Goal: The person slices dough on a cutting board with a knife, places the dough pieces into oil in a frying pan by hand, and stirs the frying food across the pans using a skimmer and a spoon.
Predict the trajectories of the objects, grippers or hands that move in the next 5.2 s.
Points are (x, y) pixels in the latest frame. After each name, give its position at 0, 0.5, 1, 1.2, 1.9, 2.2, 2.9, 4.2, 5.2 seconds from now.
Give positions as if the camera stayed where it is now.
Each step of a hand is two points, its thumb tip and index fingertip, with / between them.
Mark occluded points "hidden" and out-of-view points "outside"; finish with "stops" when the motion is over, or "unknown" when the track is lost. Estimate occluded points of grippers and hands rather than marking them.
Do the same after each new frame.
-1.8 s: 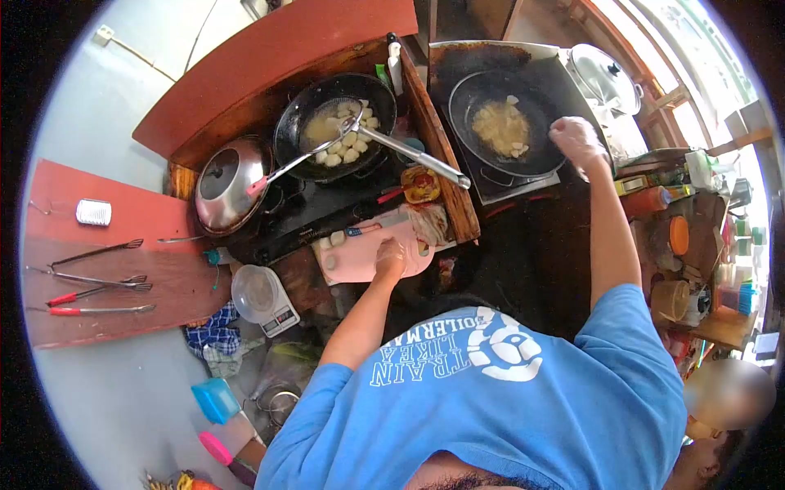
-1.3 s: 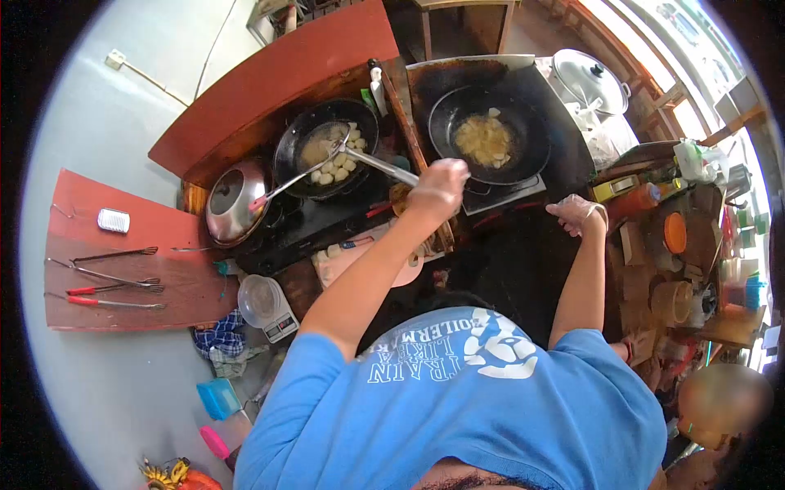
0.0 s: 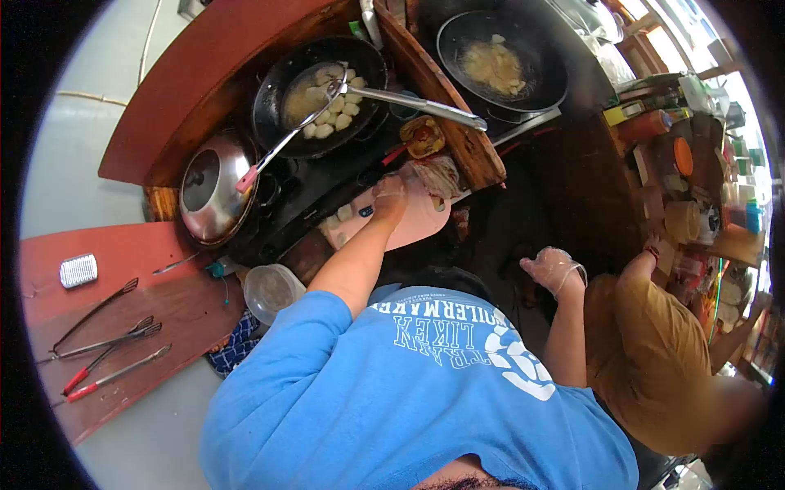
wire mesh skimmer with steel handle: (378, 94) (378, 94) (378, 94) (378, 94) (378, 94) (378, 94) (379, 93) (371, 67) (383, 70)
metal cooking spoon with pink handle: (288, 138) (288, 138) (288, 138) (288, 138) (288, 138) (288, 138) (294, 146) (256, 111) (254, 138)
left hand: (399, 185)/(398, 186) (401, 170)/(398, 176) (403, 172)/(398, 175) (409, 169)/(406, 172) (515, 85)/(509, 87) (515, 94)/(515, 83) (277, 174)/(272, 176) (230, 150)/(220, 150) (238, 174)/(238, 175)
right hand: (527, 259)/(540, 268) (515, 226)/(525, 227) (518, 214)/(527, 210) (523, 213)/(531, 211) (531, 213)/(528, 212) (531, 207)/(535, 207) (462, 111)/(463, 98) (434, 121)/(437, 115) (441, 121)/(445, 118)

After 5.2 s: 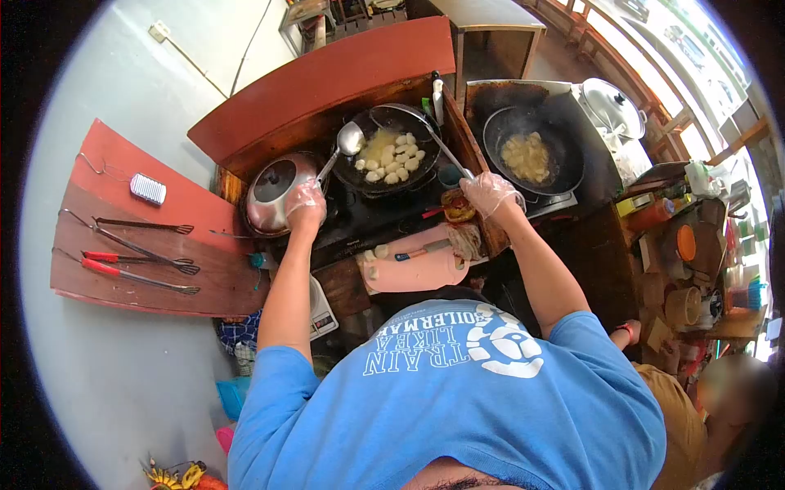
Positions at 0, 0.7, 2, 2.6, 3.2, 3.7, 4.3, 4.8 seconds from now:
wire mesh skimmer with steel handle: (439, 142) (443, 137) (447, 155) (446, 139) (450, 170) (460, 176) stops
metal cooking spoon with pink handle: (329, 165) (340, 159) (364, 187) (371, 174) (324, 154) (492, 128) (519, 133) (505, 130)
left hand: (316, 183)/(314, 185) (320, 181)/(319, 176) (343, 196)/(344, 195) (346, 194)/(346, 191) (299, 185)/(299, 177) (491, 128)/(483, 131) (521, 134)/(511, 135) (503, 129)/(496, 133)
right hand: (471, 186)/(475, 185) (471, 178)/(478, 180) (478, 194)/(490, 206) (480, 181)/(489, 185) (499, 197)/(510, 200) (518, 210)/(527, 208) (516, 215)/(525, 208) (534, 202)/(538, 205)

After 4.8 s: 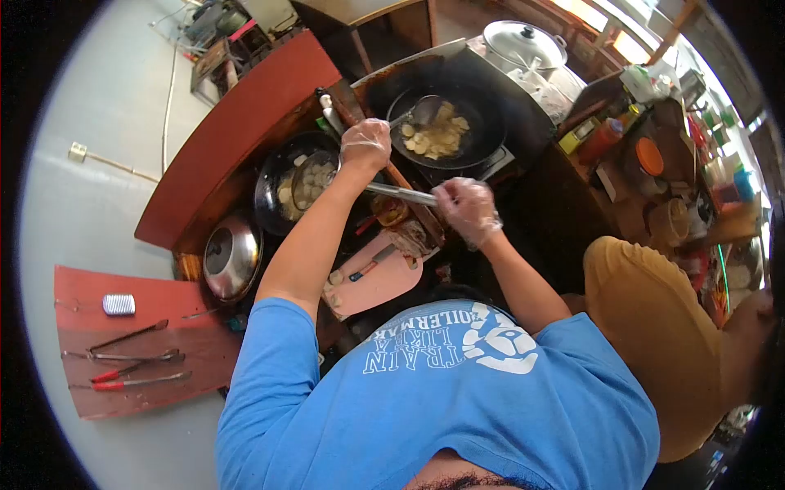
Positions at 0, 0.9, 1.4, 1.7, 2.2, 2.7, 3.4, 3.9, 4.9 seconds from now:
wire mesh skimmer with steel handle: (374, 187) (359, 179) stops
metal cooking spoon with pink handle: (397, 120) (261, 230) (270, 232) stops
small knife with blue and pink handle: (372, 263) (372, 263) (372, 263) (371, 263) (375, 270) (360, 288) (360, 287) (329, 333) (360, 299)
pale dough lump: (336, 277) (336, 277) (336, 277) (336, 277) (336, 277) (336, 277) (336, 277) (336, 277) (367, 277)
left hand: (385, 125)/(382, 130) (257, 248)/(259, 256) (268, 281)/(248, 284) (361, 282)/(356, 271) (367, 287)/(364, 269) (365, 308)/(364, 293) (364, 309)/(363, 298) (329, 339)/(328, 339) (352, 307)/(351, 308)
right hand: (441, 189)/(449, 188) (489, 190)/(492, 191) (483, 192)/(489, 191) (484, 196)/(491, 190) (489, 196)/(500, 193) (495, 194)/(493, 194) (498, 205)/(496, 206) (363, 291)/(372, 282) (367, 282)/(365, 271)

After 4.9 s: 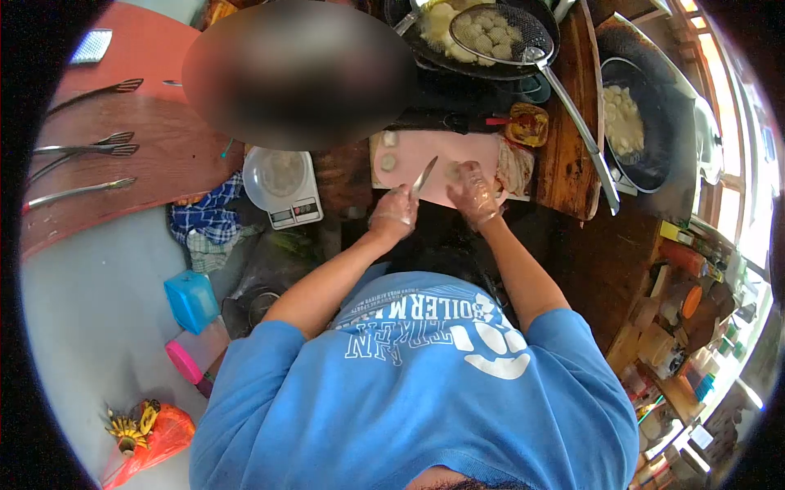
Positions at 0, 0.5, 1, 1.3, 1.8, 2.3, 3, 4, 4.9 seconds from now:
small knife with blue and pink handle: (418, 184) (444, 180) (445, 168) (446, 173) (448, 174) (449, 173) (450, 173) (441, 167) (447, 175)
pale dough lump: (454, 171) (457, 169) (456, 167) (455, 167) (456, 169) (451, 164) (451, 165) (438, 158) (446, 163)
left hand: (414, 192)/(409, 190) (436, 196)/(442, 171) (435, 191)/(440, 164) (437, 191)/(442, 169) (438, 194)/(443, 171) (438, 194)/(444, 171) (440, 192)/(444, 175) (434, 187)/(436, 166) (442, 195)/(443, 174)
right hand: (455, 179)/(459, 165) (461, 167)/(463, 161) (466, 167)/(461, 166) (464, 176)/(460, 168) (463, 165)/(461, 161) (462, 165)/(459, 162) (464, 167)/(460, 165) (454, 169)/(465, 165) (457, 177)/(458, 177)

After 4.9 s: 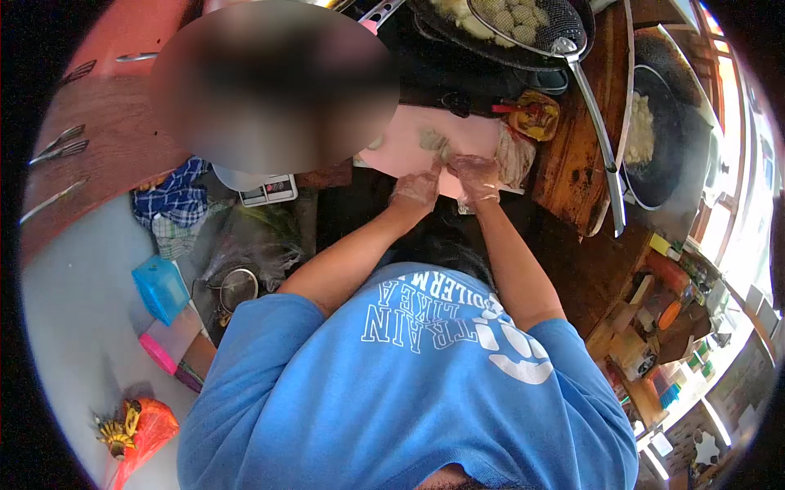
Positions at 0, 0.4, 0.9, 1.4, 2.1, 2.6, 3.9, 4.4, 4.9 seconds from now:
small knife with blue and pink handle: (439, 159) (440, 160) (439, 156) (445, 160) (445, 165) (417, 169) (441, 162) (440, 166) (424, 163)
pale dough lump: (438, 143) (439, 145) (437, 144) (438, 143) (439, 144) (428, 143) (424, 134) stops
pale dough lump: (375, 142) (375, 142) (375, 142) (375, 142) (375, 142) (375, 142) (450, 161) stops
left hand: (431, 181)/(434, 158) (429, 186)/(433, 164) (432, 184)/(433, 167) (436, 182)/(437, 164) (433, 185)/(441, 160) (408, 189)/(411, 171) (424, 186)/(434, 155) (428, 186)/(438, 158) (416, 179)/(420, 161)
right hand: (449, 160)/(450, 160) (450, 160)/(451, 162) (454, 162)/(452, 163) (453, 160)/(456, 155) (452, 162)/(456, 158) (430, 140)/(433, 136) (459, 168)/(462, 161) (449, 171)/(454, 164) (452, 161)/(467, 153)

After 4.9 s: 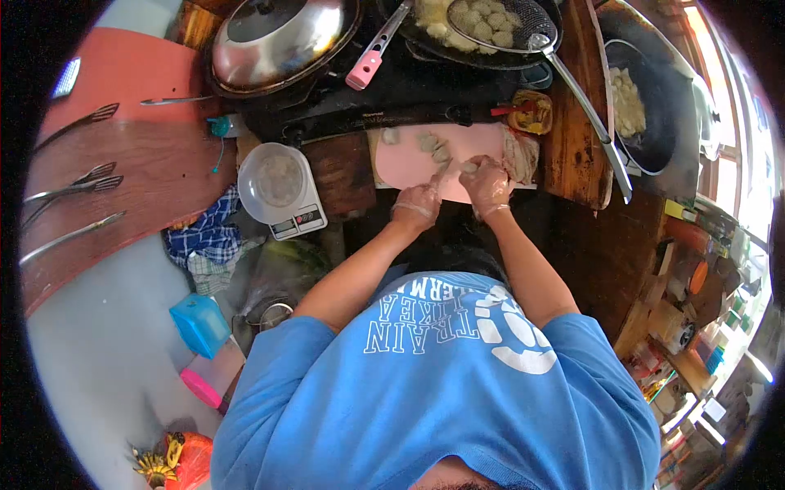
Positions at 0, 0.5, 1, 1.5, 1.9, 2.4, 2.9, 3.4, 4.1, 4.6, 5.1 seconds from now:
small knife with blue and pink handle: (440, 174) (454, 178) stops
left hand: (436, 190)/(436, 173) (441, 198)/(449, 176) (440, 197)/(450, 170) (439, 191)/(448, 168) (447, 194)/(455, 172) (446, 192)/(454, 168) (450, 195)/(457, 173) (448, 198)/(458, 171) (449, 192)/(460, 172) (446, 197)/(458, 173) (447, 192)/(454, 168)

